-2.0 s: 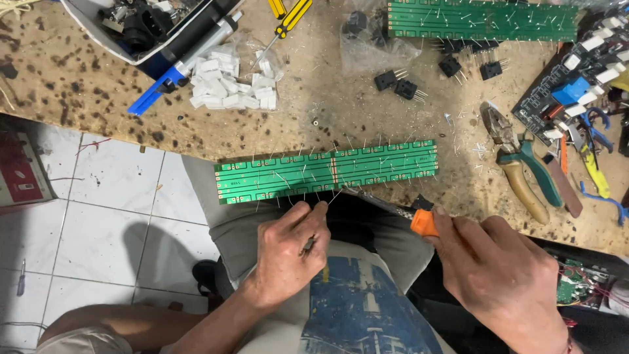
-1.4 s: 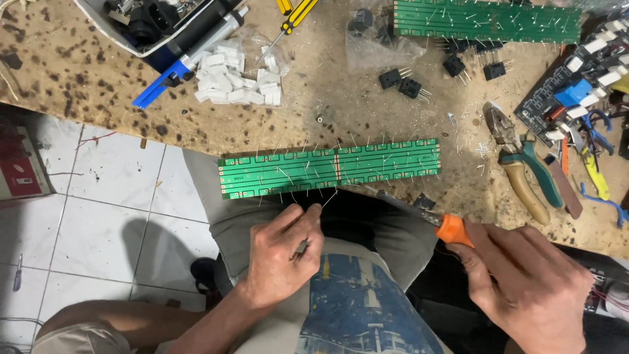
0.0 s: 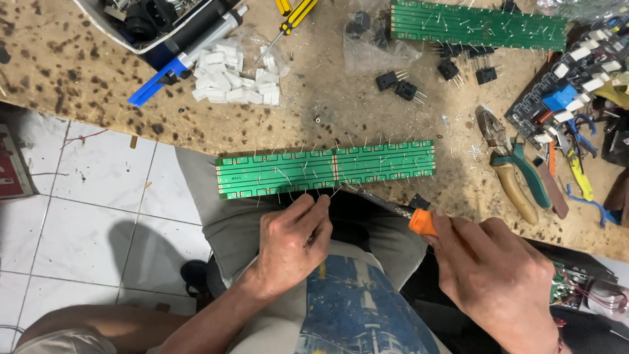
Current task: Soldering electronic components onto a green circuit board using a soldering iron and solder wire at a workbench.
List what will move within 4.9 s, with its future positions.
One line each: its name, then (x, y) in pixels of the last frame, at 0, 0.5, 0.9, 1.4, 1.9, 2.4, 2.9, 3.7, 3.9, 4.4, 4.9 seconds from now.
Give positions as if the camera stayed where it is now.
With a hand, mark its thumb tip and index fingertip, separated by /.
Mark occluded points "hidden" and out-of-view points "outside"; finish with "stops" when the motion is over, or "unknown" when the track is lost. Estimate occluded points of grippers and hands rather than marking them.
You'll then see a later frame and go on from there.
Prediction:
orange-handled soldering iron: (417, 219) (413, 221) (414, 222) (414, 220) (416, 225) (439, 218) (430, 211) (425, 204) stops
solder wire: (327, 202) (327, 201) (328, 200) (329, 199) (317, 208) (333, 222) (373, 249) (324, 199) stops
left hand: (316, 212)/(331, 202) (316, 211)/(332, 201) (317, 210)/(332, 203) (318, 208)/(332, 200) (304, 221)/(317, 205) (323, 236)/(334, 221) (364, 254)/(375, 245) (318, 208)/(328, 197) (317, 209)/(326, 198) (312, 214)/(325, 198) (315, 210)/(327, 197)
right hand: (435, 233)/(435, 217) (423, 232)/(432, 222) (423, 236)/(431, 222) (432, 233)/(427, 217) (430, 239)/(433, 226) (446, 239)/(443, 237) (392, 234)/(398, 249) (446, 225)/(449, 211) (445, 218)/(448, 210) (443, 220)/(445, 208) (441, 222)/(447, 216)

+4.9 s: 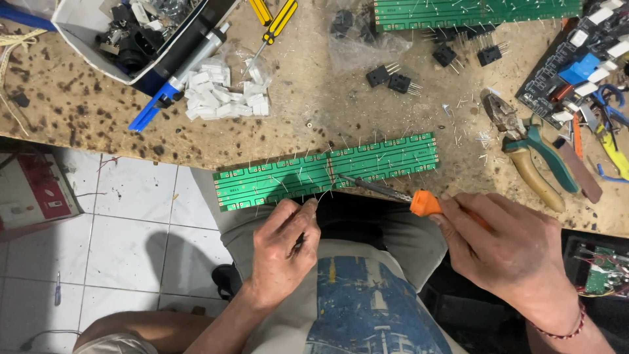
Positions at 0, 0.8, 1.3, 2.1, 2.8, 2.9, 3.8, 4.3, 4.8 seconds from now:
right hand: (439, 220)/(446, 213) (439, 220)/(442, 217) (439, 227)/(446, 219) (437, 222)/(444, 218) (444, 223)/(445, 225) (445, 220)/(447, 226) (433, 218)/(436, 222) (432, 218)/(433, 222) (430, 219)/(435, 232)

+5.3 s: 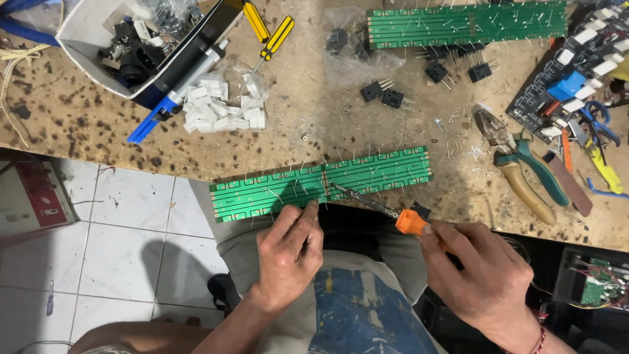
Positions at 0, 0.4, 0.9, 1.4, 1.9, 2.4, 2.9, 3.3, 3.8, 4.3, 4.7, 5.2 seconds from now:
orange-handled soldering iron: (403, 218) (404, 216) (412, 216) (404, 216) (403, 216) (406, 219) (406, 219) (403, 217) (418, 213) (433, 218) (412, 230) (447, 212)
solder wire: (316, 206) (310, 208) (315, 203) (315, 203) (315, 202) (318, 202) (317, 202) (311, 209) (308, 210) (334, 238) (369, 253) (331, 272)
left hand: (308, 217)/(318, 204) (302, 221)/(312, 209) (306, 218)/(316, 205) (309, 215)/(316, 203) (309, 214)/(316, 202) (308, 215)/(319, 203) (307, 215)/(319, 203) (302, 223)/(313, 210) (300, 224)/(310, 212) (324, 253)/(337, 247) (354, 267)/(363, 250) (327, 287)/(331, 282)
right hand: (427, 232)/(428, 239) (424, 230)/(433, 239) (430, 231)/(439, 228) (423, 231)/(433, 232) (423, 232)/(434, 235) (424, 233)/(432, 229) (425, 238)/(431, 225) (418, 232)/(429, 226) (442, 226)/(445, 223) (435, 236)/(433, 248) (380, 256)/(378, 252) (403, 242)/(413, 258)

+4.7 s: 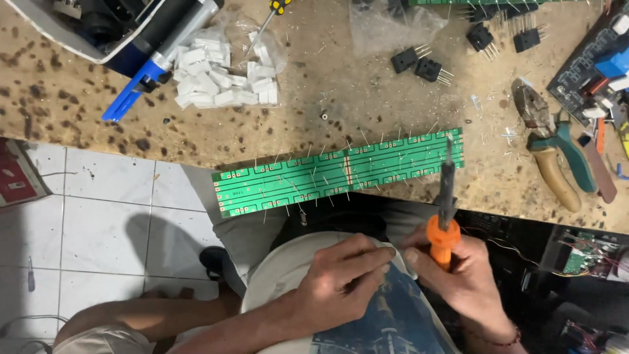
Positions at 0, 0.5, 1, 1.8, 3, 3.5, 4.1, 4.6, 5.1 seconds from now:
orange-handled soldering iron: (443, 226) (499, 215) (419, 250) (414, 240) (396, 250) (397, 250) (422, 247) (452, 219) (445, 214)
solder wire: (396, 252) (368, 287) (311, 229) (310, 228) (307, 226) (300, 227) (305, 229) (312, 234) (310, 229)
left hand: (383, 271)/(395, 252) (367, 308)/(368, 298) (300, 232)/(307, 229) (297, 233)/(303, 232) (299, 231)/(305, 228) (291, 234)/(294, 230) (296, 234)/(301, 230) (303, 242)/(308, 237) (304, 236)/(307, 233)
right hand: (406, 254)/(402, 248) (445, 247)/(455, 264) (432, 283)/(437, 257) (428, 271)/(432, 245) (401, 291)/(419, 265) (400, 291)/(417, 265) (435, 282)/(442, 255) (470, 240)/(477, 218) (486, 235)/(466, 213)

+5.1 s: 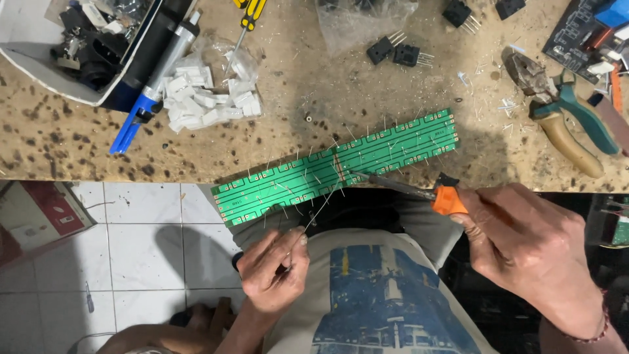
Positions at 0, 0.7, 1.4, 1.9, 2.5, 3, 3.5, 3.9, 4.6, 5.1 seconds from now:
orange-handled soldering iron: (440, 198) (437, 200) (437, 202) (455, 202) (437, 201) (437, 200) (445, 198) (426, 197) (385, 149) (338, 143)
solder wire: (306, 228) (310, 227) (314, 224) (311, 227) (312, 224) (312, 223) (304, 229) (297, 222) (285, 229) (277, 229)
left hand: (300, 235)/(303, 232) (304, 234)/(304, 231) (306, 232)/(310, 228) (304, 234)/(309, 232) (305, 230)/(308, 226) (304, 229)/(307, 224) (296, 238)/(298, 233) (288, 230)/(294, 227) (277, 239)/(282, 237) (272, 237)/(271, 229)
right hand: (484, 213)/(461, 194) (465, 223)/(457, 192) (478, 220)/(460, 197) (480, 220)/(483, 202) (470, 212)/(459, 194) (467, 213)/(459, 199) (466, 213)/(474, 201) (447, 226)/(450, 197) (370, 182)/(399, 183) (344, 180)/(358, 158)

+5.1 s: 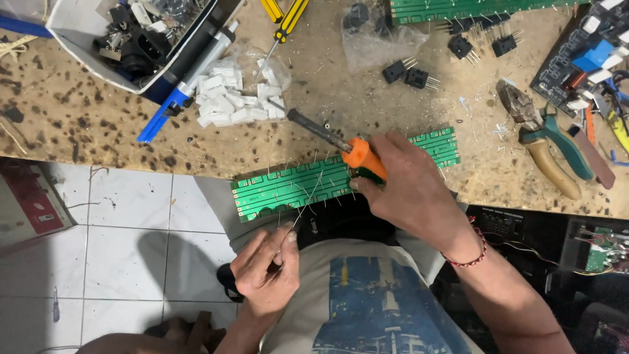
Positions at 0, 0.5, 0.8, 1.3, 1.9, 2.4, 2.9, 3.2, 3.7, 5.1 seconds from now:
orange-handled soldering iron: (353, 150) (342, 141) (342, 141) (336, 155) (333, 158) (338, 163) (328, 181) (350, 171) (341, 174) (427, 224)
solder wire: (294, 225) (300, 223) (304, 223) (304, 221) (309, 220) hidden hidden hidden hidden (319, 225)
left hand: (289, 233)/(288, 225) (296, 231)/(298, 221) (299, 231)/(301, 220) (301, 229)/(301, 217) (310, 220)/(310, 208) (256, 215)/(252, 219) (255, 208)/(248, 245) (255, 209)/(248, 246) (255, 208)/(246, 246) (314, 233)/(321, 228)
right hand: (356, 185)/(371, 165) (354, 160)/(366, 160) (358, 160)/(366, 161) (358, 170)/(355, 171) (355, 176)/(368, 183) (363, 178)/(373, 187) (353, 189)/(360, 200) (365, 181)/(375, 194) (369, 181)/(382, 192) (449, 246)/(443, 217)

